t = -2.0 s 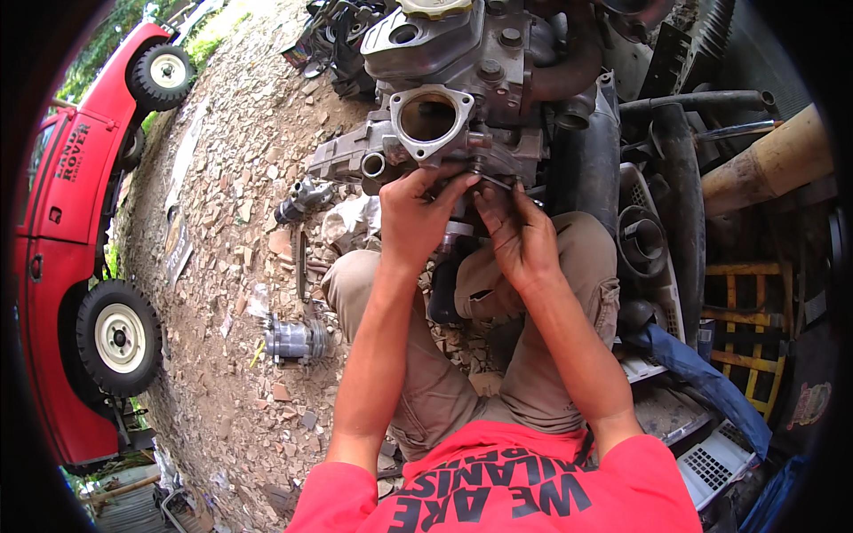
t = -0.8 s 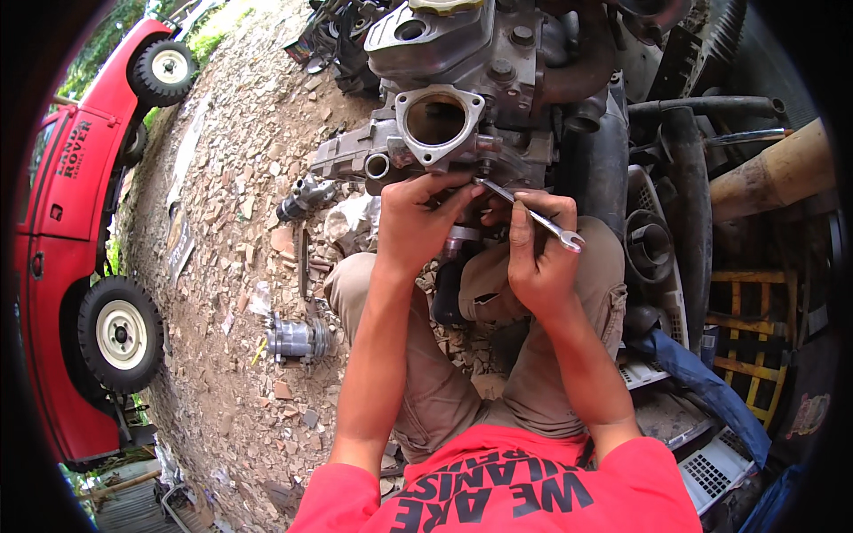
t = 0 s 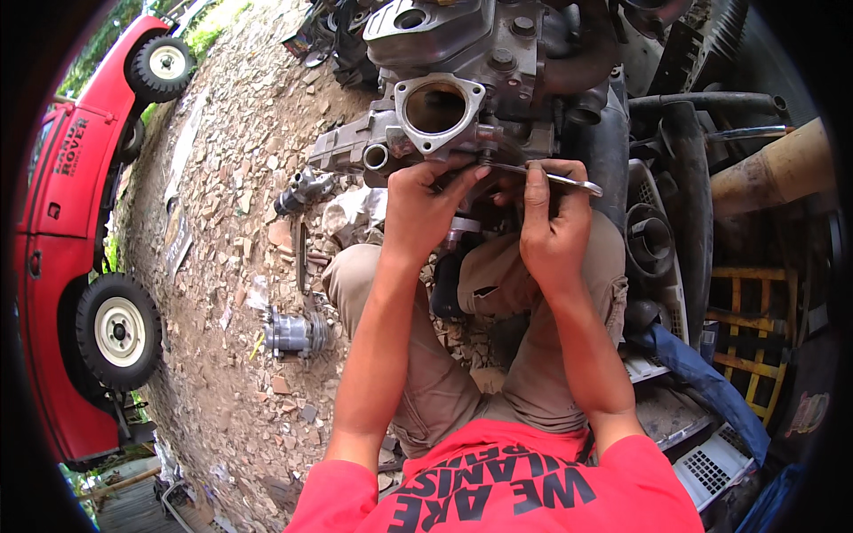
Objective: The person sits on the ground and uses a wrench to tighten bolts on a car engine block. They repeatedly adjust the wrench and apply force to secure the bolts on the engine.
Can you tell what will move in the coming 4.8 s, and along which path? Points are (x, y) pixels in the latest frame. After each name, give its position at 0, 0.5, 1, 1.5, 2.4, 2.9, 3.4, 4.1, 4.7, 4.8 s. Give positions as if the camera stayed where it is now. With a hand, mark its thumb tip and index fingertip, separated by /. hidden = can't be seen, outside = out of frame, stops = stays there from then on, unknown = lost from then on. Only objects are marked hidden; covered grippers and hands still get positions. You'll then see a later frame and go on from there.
silver combination wrench: (544, 176) (527, 182) (514, 189) (541, 180) (514, 192) (539, 179) (529, 181) (539, 179) (516, 188) (515, 188)
right hand: (535, 172)/(533, 174) (542, 181)/(522, 178) (525, 185)/(510, 179) (550, 176)/(533, 173) (523, 188)/(509, 180) (550, 178)/(534, 174) (542, 179)/(522, 176) (543, 176)/(528, 173) (533, 186)/(515, 178) (529, 187)/(512, 178)

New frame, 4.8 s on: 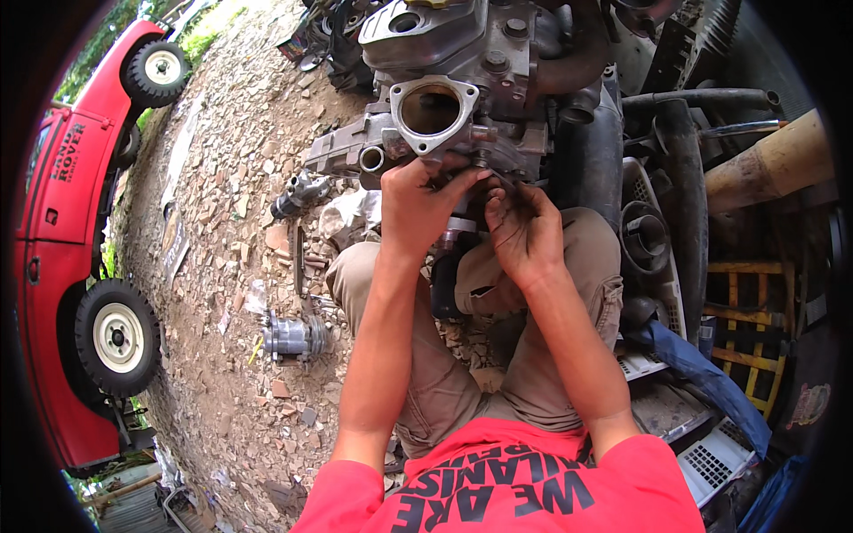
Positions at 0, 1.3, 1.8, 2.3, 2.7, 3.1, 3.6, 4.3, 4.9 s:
silver combination wrench: (509, 187) (513, 189) (502, 190) (535, 177) (537, 187) (510, 186) (507, 176) (532, 178) (505, 179)
left hand: (475, 175)/(467, 163) (480, 170)/(470, 161) (464, 170)/(444, 163) (472, 171)/(452, 164) (476, 182)/(464, 170) (480, 176)/(468, 166) (472, 171)/(458, 164) (478, 181)/(467, 170) (470, 173)/(462, 161)
right hand: (524, 185)/(507, 176) (521, 183)/(506, 177) (514, 186)/(500, 181) (536, 174)/(528, 172) (545, 179)/(532, 184) (517, 186)/(501, 180) (517, 178)/(505, 173) (552, 169)/(538, 175) (517, 183)/(503, 181)

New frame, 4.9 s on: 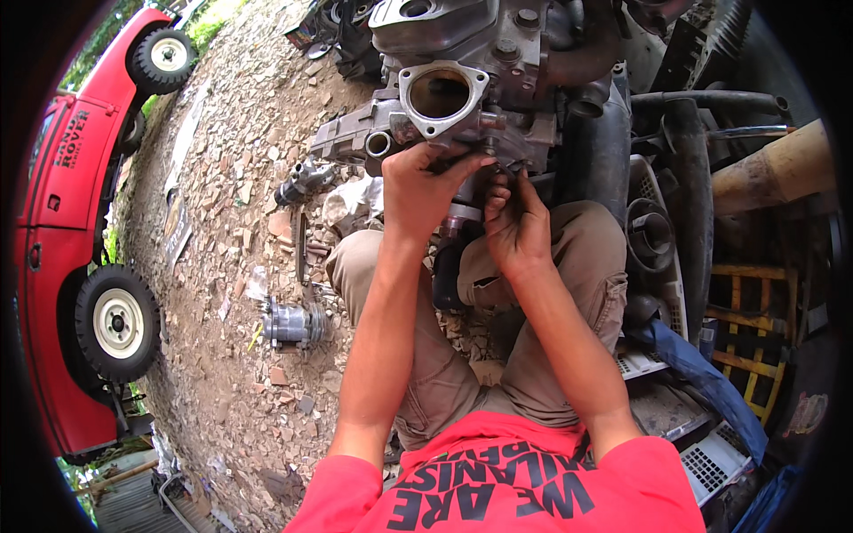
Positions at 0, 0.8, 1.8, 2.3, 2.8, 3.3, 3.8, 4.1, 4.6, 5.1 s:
silver combination wrench: (513, 169) (517, 186) (508, 175) (545, 154) (515, 168) (508, 183) (540, 170) (545, 159) (542, 167) (533, 164)
right hand: (525, 173)/(511, 171) (527, 182)/(508, 177) (519, 167)/(509, 175) (540, 142)/(539, 147) (526, 169)/(510, 166) (524, 177)/(508, 178) (570, 166)/(561, 182) (556, 144)/(561, 165) (572, 157)/(559, 168) (525, 151)/(540, 162)

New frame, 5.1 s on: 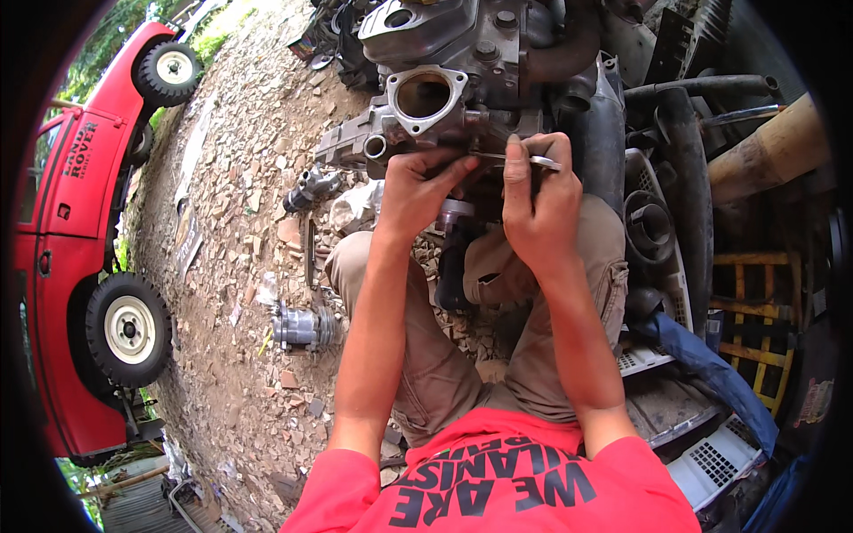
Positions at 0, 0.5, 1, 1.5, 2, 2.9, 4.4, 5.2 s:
silver combination wrench: (516, 159) (521, 169) (532, 159) (509, 175) (503, 176) (527, 168) (515, 165) (532, 161)
left hand: (477, 164)/(473, 159) (476, 163)/(461, 156) (480, 162)/(471, 157) (474, 164)/(458, 154) (472, 163)/(457, 148) (480, 166)/(469, 156) (476, 158)/(467, 148) (478, 157)/(470, 154)
right hand: (507, 146)/(523, 156) (541, 163)/(530, 165) (554, 150)/(543, 159) (522, 173)/(514, 172) (511, 172)/(500, 172) (556, 158)/(545, 167) (531, 165)/(520, 161) (582, 162)/(562, 155)

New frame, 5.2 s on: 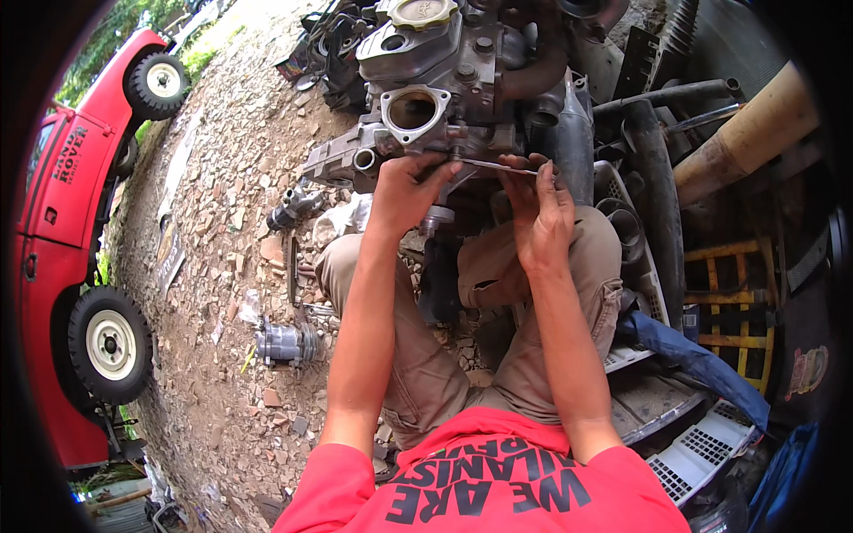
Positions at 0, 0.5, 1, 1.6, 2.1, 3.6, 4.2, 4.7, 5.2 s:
silver combination wrench: (507, 168) (492, 187) (495, 181) (505, 180) (494, 179) (501, 174) (487, 196) (486, 184) (502, 178)
right hand: (552, 167)/(533, 162) (523, 181)/(522, 195) (516, 174)/(519, 183) (572, 164)/(558, 186) (519, 175)/(524, 189) (564, 164)/(552, 188) (508, 188)/(511, 204) (505, 182)/(506, 185) (563, 164)/(548, 192)

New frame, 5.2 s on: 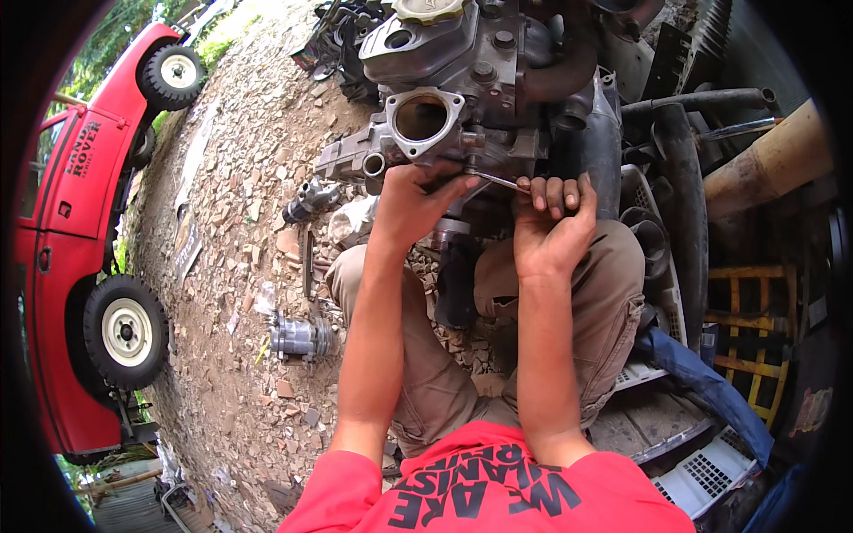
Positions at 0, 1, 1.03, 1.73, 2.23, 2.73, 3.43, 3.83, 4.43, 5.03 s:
silver combination wrench: (522, 188) (509, 196) (506, 197) (517, 172) (527, 202) (501, 195) (509, 179) (523, 174) (519, 190) (505, 203)
left hand: (471, 183)/(461, 177) (472, 180)/(462, 172) (473, 179)/(464, 171) (471, 168)/(458, 161) (471, 191)/(466, 183) (470, 182)/(456, 172) (468, 169)/(448, 163) (469, 172)/(453, 161) (469, 186)/(459, 173) (466, 177)/(457, 170)
right hand: (590, 176)/(573, 206) (549, 187)/(546, 215) (544, 189)/(541, 215) (585, 142)/(573, 187) (602, 177)/(588, 230) (543, 187)/(531, 214) (543, 175)/(538, 183) (589, 140)/(571, 182) (598, 163)/(579, 216) (550, 193)/(545, 220)

